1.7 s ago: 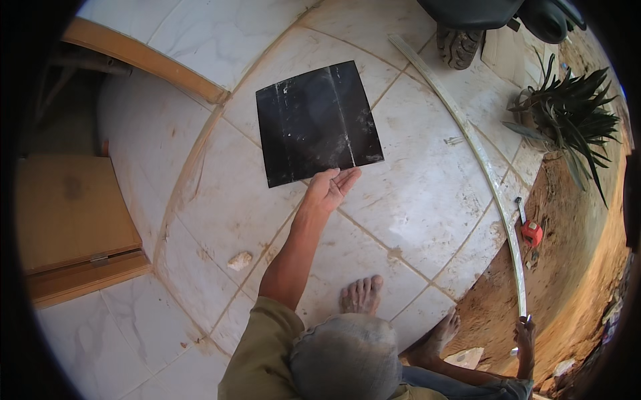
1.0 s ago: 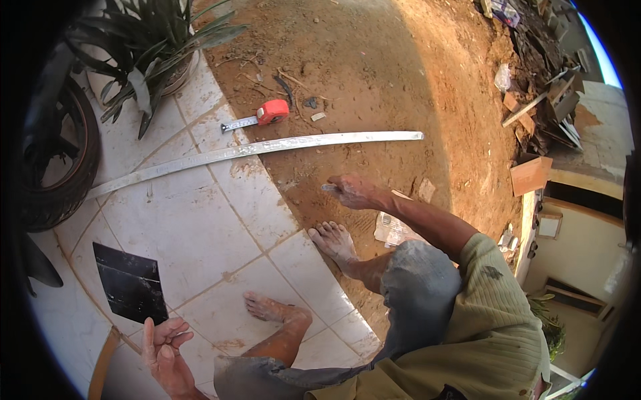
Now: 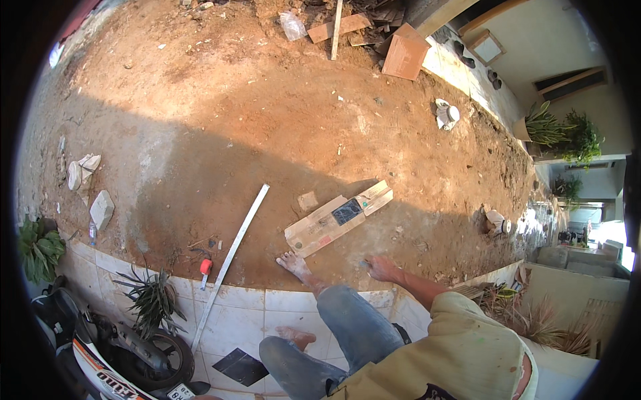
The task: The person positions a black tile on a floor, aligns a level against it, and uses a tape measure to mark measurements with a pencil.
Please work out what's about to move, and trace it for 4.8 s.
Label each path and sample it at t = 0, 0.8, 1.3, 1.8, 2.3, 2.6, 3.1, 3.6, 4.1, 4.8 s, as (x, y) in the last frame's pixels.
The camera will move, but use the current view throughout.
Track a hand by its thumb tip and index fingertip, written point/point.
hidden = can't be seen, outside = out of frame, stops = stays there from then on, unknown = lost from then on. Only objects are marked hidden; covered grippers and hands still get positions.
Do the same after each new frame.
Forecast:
glossy black square tile: (405, 57) (405, 57) (405, 57) (405, 57) (405, 57) (403, 55) (401, 61) (412, 83) (429, 98) (439, 113)
slim metal marking tool: (367, 263) (403, 265) (412, 149) (434, 105) (414, 54) (412, 53) (418, 58) hidden hidden hidden
left hand: outside (212, 164)/(213, 143) (205, 149)/(202, 148) (289, 51)/(285, 54) (391, 32)/(385, 38) (396, 46)/(391, 48) (396, 55)/(394, 55) (393, 63)/(387, 64) (409, 35)/(407, 34) (399, 38)/(398, 39)
right hand: (365, 268)/(369, 265) (393, 267)/(397, 270) (406, 144)/(407, 150) (427, 97)/(426, 102) (411, 47)/(410, 52) (409, 46)/(409, 51) (414, 54)/(416, 57) (423, 76)/(424, 78) (435, 87)/(437, 94) (446, 105)/(452, 109)

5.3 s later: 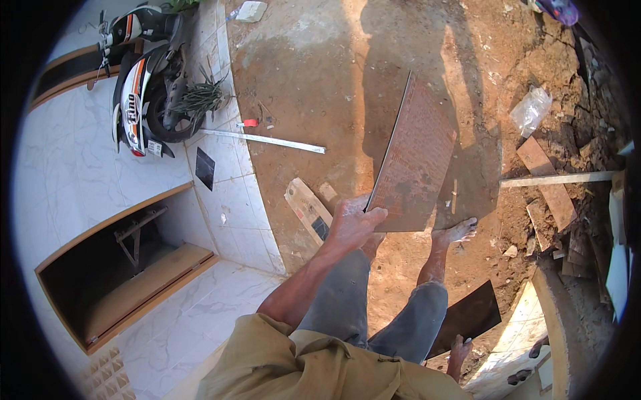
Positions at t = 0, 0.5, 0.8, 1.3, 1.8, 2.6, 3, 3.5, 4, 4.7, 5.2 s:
glossy black square tile: (465, 319) (463, 241) (436, 205) (440, 217) (437, 246) (334, 174) (315, 177) (273, 235) (278, 245) (291, 239) (291, 223)
glossy black square tile: (413, 160) (261, 201) (268, 232) (296, 245) (282, 239) (222, 225) (212, 207) (208, 188) (211, 182) (240, 182) (250, 178)
slim metal marking tool: hidden (465, 274) (440, 243) (444, 251) (460, 264) (367, 187) (345, 192) (281, 261) (275, 267) hidden hidden
left hand: (384, 209)/(387, 201) (244, 227)/(247, 226) (245, 252)/(248, 253) (268, 269)/(273, 268) (270, 266)/(272, 263) (215, 243)/(217, 241) (205, 223)/(208, 220) (203, 204)/(205, 205) (205, 196)/(206, 197) (253, 199)/(247, 188) (270, 194)/(259, 182)
right hand: (460, 335)/(461, 336) (459, 272)/(467, 272) (437, 242)/(444, 238) (441, 251)/(448, 247) (452, 267)/(461, 267) (360, 192)/(367, 188) (340, 194)/(347, 189) (279, 258)/(284, 258) (273, 264)/(278, 262) (284, 257)/(288, 257) (283, 246)/(287, 245)

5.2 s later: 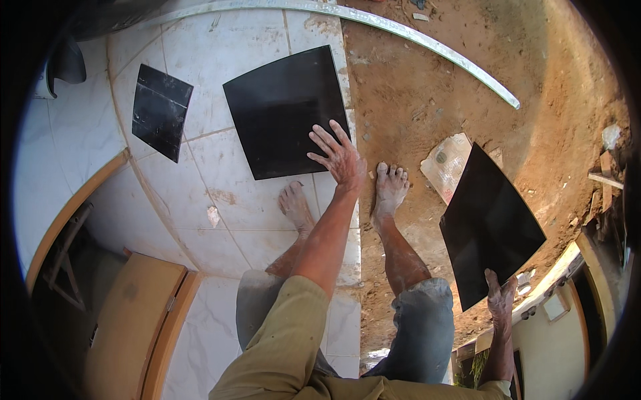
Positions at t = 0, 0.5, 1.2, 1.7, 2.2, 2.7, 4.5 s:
glossy black square tile: (489, 227) (482, 196) (484, 194) (479, 187) (469, 179) (464, 185) (464, 185)
long metal straightedge: (351, 14) (351, 14) (351, 14) (351, 14) (351, 14) (345, 12) (301, 84)
left hand: (352, 153)/(331, 123) (349, 138)/(326, 111) (353, 133)/(345, 107) (325, 101)/(307, 74) (230, 55)/(223, 31) (227, 61)/(230, 36) (281, 74)/(269, 60)
right hand: (488, 274)/(491, 270) (491, 237)/(496, 233) (512, 224)/(520, 216) (508, 212)/(507, 212) (501, 201)/(499, 211) (434, 59)/(434, 36) (399, 168)/(402, 161)

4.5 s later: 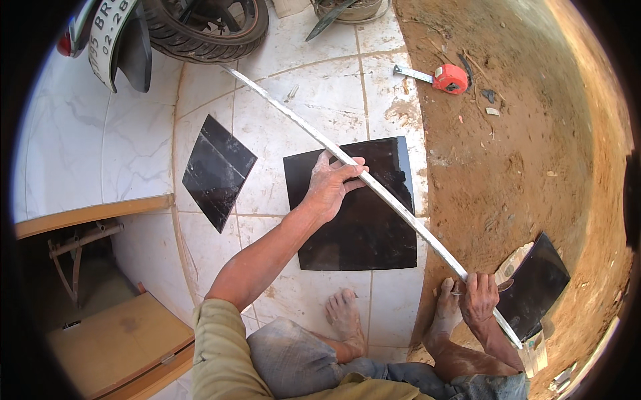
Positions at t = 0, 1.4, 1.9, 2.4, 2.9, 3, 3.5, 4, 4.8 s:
long metal straightedge: (373, 183) (401, 221) (394, 243) (367, 231) (364, 230) (363, 229) (369, 216) (367, 210) (377, 198)
slim metal marking tool: hidden hidden hidden hidden hidden hidden hidden (468, 238) (502, 102)
left hand: (356, 167)/(342, 150) (354, 169)/(332, 133) (357, 155)/(341, 125) (355, 163)/(349, 133) (355, 165)/(353, 135) (357, 167)/(353, 135) (364, 174)/(356, 136) (367, 187)/(357, 139) (373, 196)/(358, 146)
right hand: (467, 283)/(471, 275) (456, 336)/(469, 323) (419, 342)/(432, 335) (380, 334)/(391, 332) (372, 334)/(384, 334) (372, 335)/(384, 335) (374, 335)/(387, 336) (463, 236)/(474, 232) (455, 89)/(456, 61)

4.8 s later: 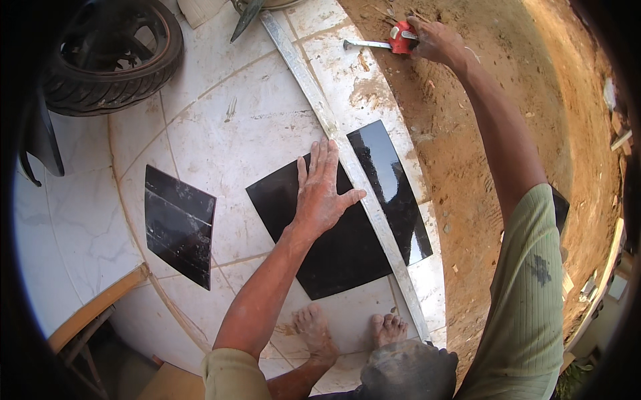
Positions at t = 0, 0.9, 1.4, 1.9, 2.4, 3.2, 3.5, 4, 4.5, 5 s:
red tape measure: (404, 38) (416, 116) (415, 123) (413, 128) (414, 129) (416, 131) (414, 130) (416, 130) (410, 131) (408, 131)
slim metal marking tool: (469, 53) (473, 93) (474, 122) (475, 130) (476, 135) (477, 138) (476, 138) (476, 139) (471, 139) (469, 139)
right hand: (414, 51)/(407, 20) (431, 128)/(421, 99) (432, 129)/(424, 110) (431, 131)/(425, 116) (431, 134)/(428, 120) (433, 137)/(430, 123) (432, 137)/(429, 122) (424, 134)/(429, 124) (420, 134)/(426, 124) (419, 132)/(424, 123)

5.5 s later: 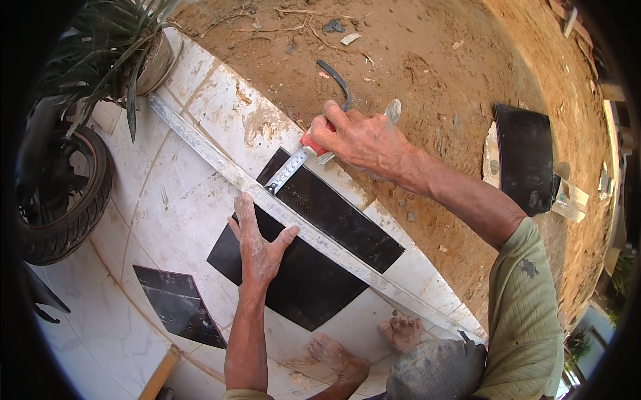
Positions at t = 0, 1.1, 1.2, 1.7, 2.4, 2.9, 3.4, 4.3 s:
long metal straightedge: (298, 226) (308, 229) (309, 230) (310, 229) (313, 228) (312, 225) (314, 222) hidden
red tape measure: (317, 141) (367, 118) (368, 120) (374, 145) stops
slim metal marking tool: (392, 113) (439, 126) (439, 128) (444, 154) (367, 177) (278, 171) (318, 165) (344, 178)
right hand: (333, 137)/(327, 125) (385, 124)/(384, 108) (386, 127)/(386, 111) (386, 165)/(387, 136) (374, 186)/(370, 162) (295, 183)/(290, 171) (278, 182)/(286, 179) (296, 199)/(300, 195)

